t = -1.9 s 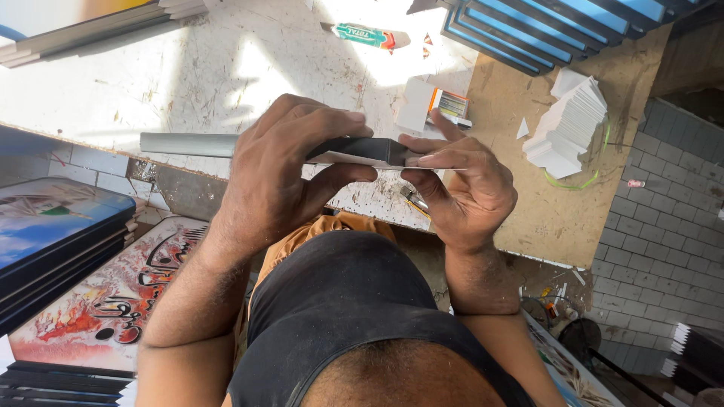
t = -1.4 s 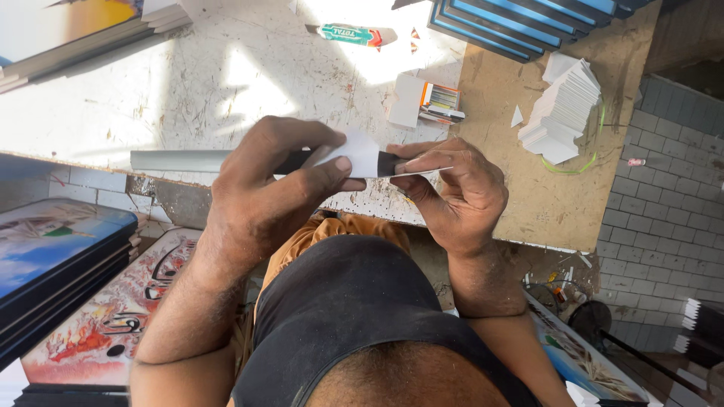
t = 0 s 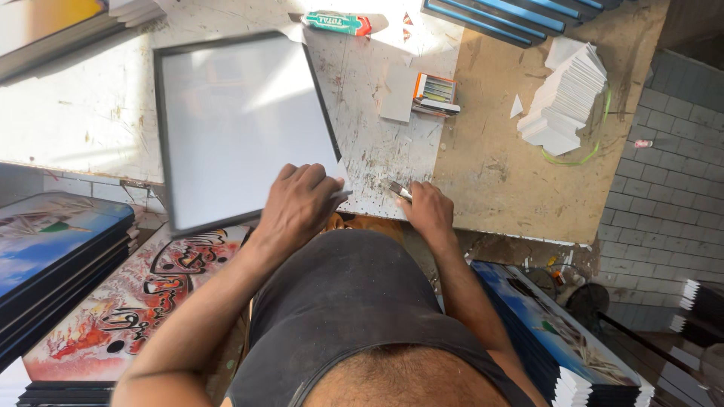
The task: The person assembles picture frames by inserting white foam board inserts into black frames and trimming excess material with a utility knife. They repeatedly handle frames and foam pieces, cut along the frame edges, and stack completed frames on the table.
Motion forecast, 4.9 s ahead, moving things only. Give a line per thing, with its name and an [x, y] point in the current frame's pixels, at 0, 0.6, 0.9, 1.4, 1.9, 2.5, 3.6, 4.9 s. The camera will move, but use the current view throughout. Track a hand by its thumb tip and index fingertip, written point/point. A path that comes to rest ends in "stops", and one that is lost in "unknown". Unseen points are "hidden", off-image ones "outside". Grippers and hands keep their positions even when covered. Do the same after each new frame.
black picture frame: [247, 130] [252, 127] [254, 124] [260, 126] [265, 120] [269, 126] [227, 195] [253, 183]
metal stapler: [402, 191] [380, 182] [376, 185] [375, 185] [389, 192] [403, 222] stops
white card corner protector: [340, 179] hidden hidden hidden [364, 169] [385, 167] hidden hidden
white card corner protector: hidden hidden hidden hidden [422, 92] [431, 94] [352, 172] [339, 178]
left hand: [343, 195]/[335, 183] [358, 187]/[350, 180] [362, 186]/[351, 180] [366, 185]/[356, 181] [336, 201]/[321, 191] [263, 230]/[262, 220] [343, 214]/[296, 157] [324, 198]/[320, 161]
right hand: [397, 202]/[412, 190] [379, 193]/[399, 193] [372, 192]/[393, 191] [372, 191]/[394, 191] [387, 194]/[407, 189] [426, 123]/[435, 106] [398, 184]/[417, 161] [410, 132]/[407, 141]

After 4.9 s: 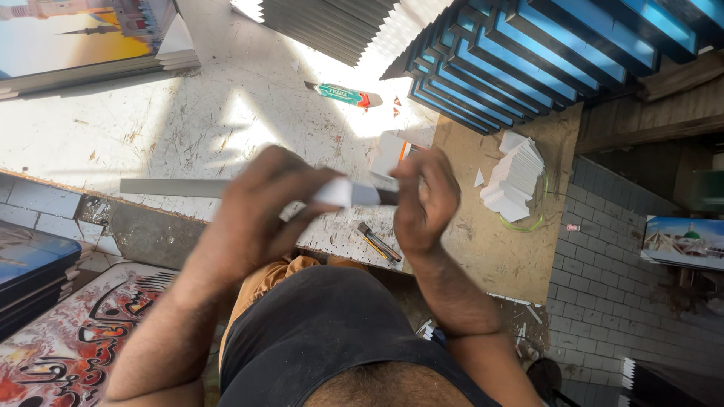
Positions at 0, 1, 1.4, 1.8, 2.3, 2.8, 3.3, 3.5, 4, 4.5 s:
black picture frame: [266, 190] [228, 191] [229, 192] [230, 193] [235, 187] [236, 180] [201, 269] [191, 243] [183, 228] [186, 226]
metal stapler: [379, 243] [358, 231] [343, 224] [340, 225] [357, 231] [352, 252] stops
white card corner protector: [345, 193] hidden hidden hidden [332, 213] [340, 203] hidden hidden hidden hidden
white card corner protector: hidden [386, 157] [386, 157] [386, 157] [386, 157] [390, 153] [386, 154] [379, 154] [364, 182] [283, 214]
left hand: [332, 206]/[336, 175] [332, 231]/[324, 223] [333, 230]/[326, 224] [333, 229]/[326, 224] [280, 248]/[271, 221] [168, 254]/[175, 253] [235, 277]/[226, 249] [260, 240]/[242, 200] [294, 225]/[262, 170] [281, 219]/[244, 211]
right hand: [397, 172]/[391, 181] [350, 240]/[369, 241] [343, 234]/[359, 236] [341, 231]/[356, 233] [357, 240]/[377, 237] [383, 174]/[395, 159] [389, 166]/[389, 161] [388, 160]/[387, 158] [391, 197]/[399, 175] [320, 216]/[332, 199]

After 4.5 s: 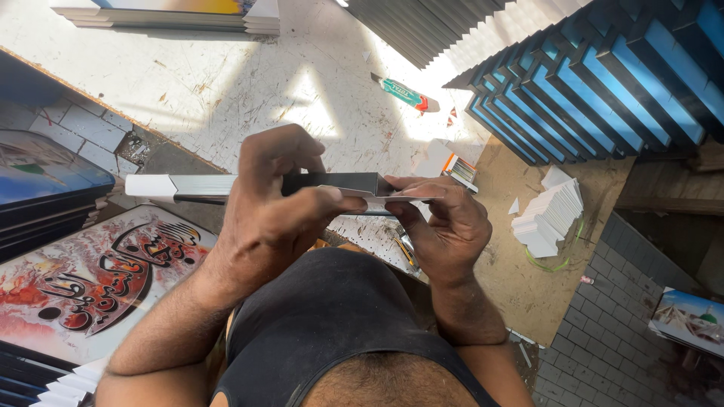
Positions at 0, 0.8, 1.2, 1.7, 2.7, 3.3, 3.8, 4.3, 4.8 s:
black picture frame: [277, 189] [270, 183] [296, 169] [312, 140] [313, 146] [318, 146] [298, 151] [325, 157] outside
metal stapler: [405, 246] hidden hidden [385, 218] [386, 222] [389, 221] [397, 216] [437, 229] [437, 229]
white card corner protector: hidden hidden hidden [240, 67] [240, 86] [252, 84] [223, 89] [239, 119] hidden
white card corner protector: hidden hidden hidden [356, 57] [354, 68] [360, 71] [333, 74] [349, 100] outside
white card corner protector: [373, 197] [361, 226] [316, 142] [383, 194] hidden hidden [367, 207] [279, 99] outside
left hand: [363, 201]/[337, 186] [351, 257]/[361, 193] [312, 158]/[303, 126] [377, 208]/[369, 203] [383, 217]/[374, 211] [386, 220]/[379, 211] [302, 227]/[308, 221] [338, 203]/[339, 196] [164, 50]/[124, 27]
right hand: [392, 208]/[409, 194] [359, 205]/[357, 230] [401, 173]/[397, 179] [386, 227]/[402, 228] [386, 225]/[401, 229] [390, 223]/[403, 228] [393, 233]/[412, 216] [384, 183]/[392, 172] [399, 60]/[398, 56]

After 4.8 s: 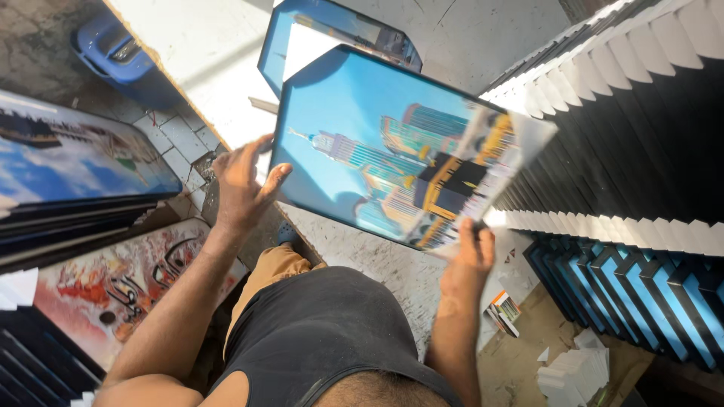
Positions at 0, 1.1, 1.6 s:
black picture frame: [396, 153] [328, 14] [321, 29]
white card corner protector: hidden [388, 87] [379, 99]
white card corner protector: [541, 132] outside [399, 3]
white card corner protector: [305, 47] outside outside
left hand: [290, 165]/[265, 134] [250, 56]/[247, 49] [252, 106]/[236, 83]
right hand: [467, 224]/[466, 218] [382, 98]/[396, 97] [358, 151]/[374, 132]

